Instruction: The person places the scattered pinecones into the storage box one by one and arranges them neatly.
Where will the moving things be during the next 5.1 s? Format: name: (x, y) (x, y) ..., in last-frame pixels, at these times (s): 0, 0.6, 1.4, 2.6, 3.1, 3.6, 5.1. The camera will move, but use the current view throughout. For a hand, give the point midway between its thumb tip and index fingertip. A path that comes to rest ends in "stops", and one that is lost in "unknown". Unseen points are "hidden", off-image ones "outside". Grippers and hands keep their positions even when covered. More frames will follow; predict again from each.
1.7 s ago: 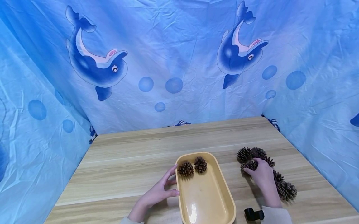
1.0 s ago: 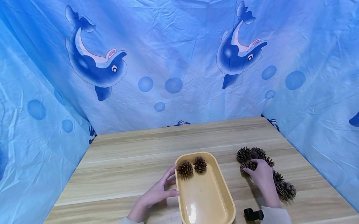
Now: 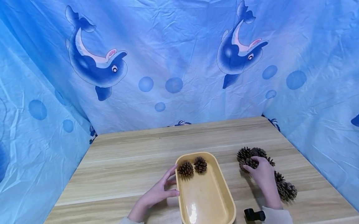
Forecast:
brown pinecone: (247, 165) (246, 162) (242, 161) (225, 164) (225, 162) (216, 159) (197, 168)
right hand: (247, 164) (246, 161) (242, 159) (224, 161) (223, 159) (215, 156) (193, 167)

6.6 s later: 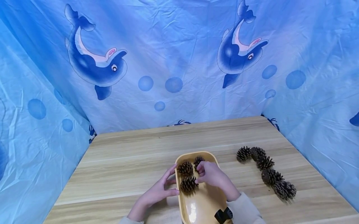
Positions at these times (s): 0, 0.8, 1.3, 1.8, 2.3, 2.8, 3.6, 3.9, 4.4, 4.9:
right hand: (194, 179) (194, 183) (193, 177) (197, 167) (216, 157) (227, 156) (244, 154) (243, 154) (242, 154) (237, 154)

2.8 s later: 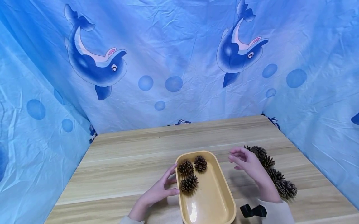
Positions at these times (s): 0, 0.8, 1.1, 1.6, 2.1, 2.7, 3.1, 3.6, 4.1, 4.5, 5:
brown pinecone: (246, 149) (244, 153) (244, 153) (243, 153) (238, 153) (224, 155) (216, 163) (210, 171) (206, 175) (206, 176) (210, 176)
right hand: (228, 156) (245, 154) (244, 153) (242, 153) (237, 153) (223, 155) (215, 163) (209, 172) (204, 175) (204, 177) (208, 174)

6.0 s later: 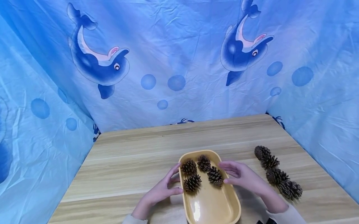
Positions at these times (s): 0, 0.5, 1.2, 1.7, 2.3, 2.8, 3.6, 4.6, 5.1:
right hand: (220, 173) (229, 172) (240, 174) (258, 176) (286, 177) (292, 181) (289, 186) (291, 188) (297, 187)

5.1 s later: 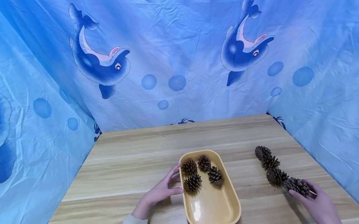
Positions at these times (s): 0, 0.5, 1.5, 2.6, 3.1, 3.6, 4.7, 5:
large brown pinecone: (297, 187) (296, 185) (268, 178) (234, 177) (225, 180) (214, 185) (197, 200) (197, 201)
right hand: (297, 187) (295, 183) (268, 177) (231, 177) (224, 182) (212, 187) (193, 203) (193, 203)

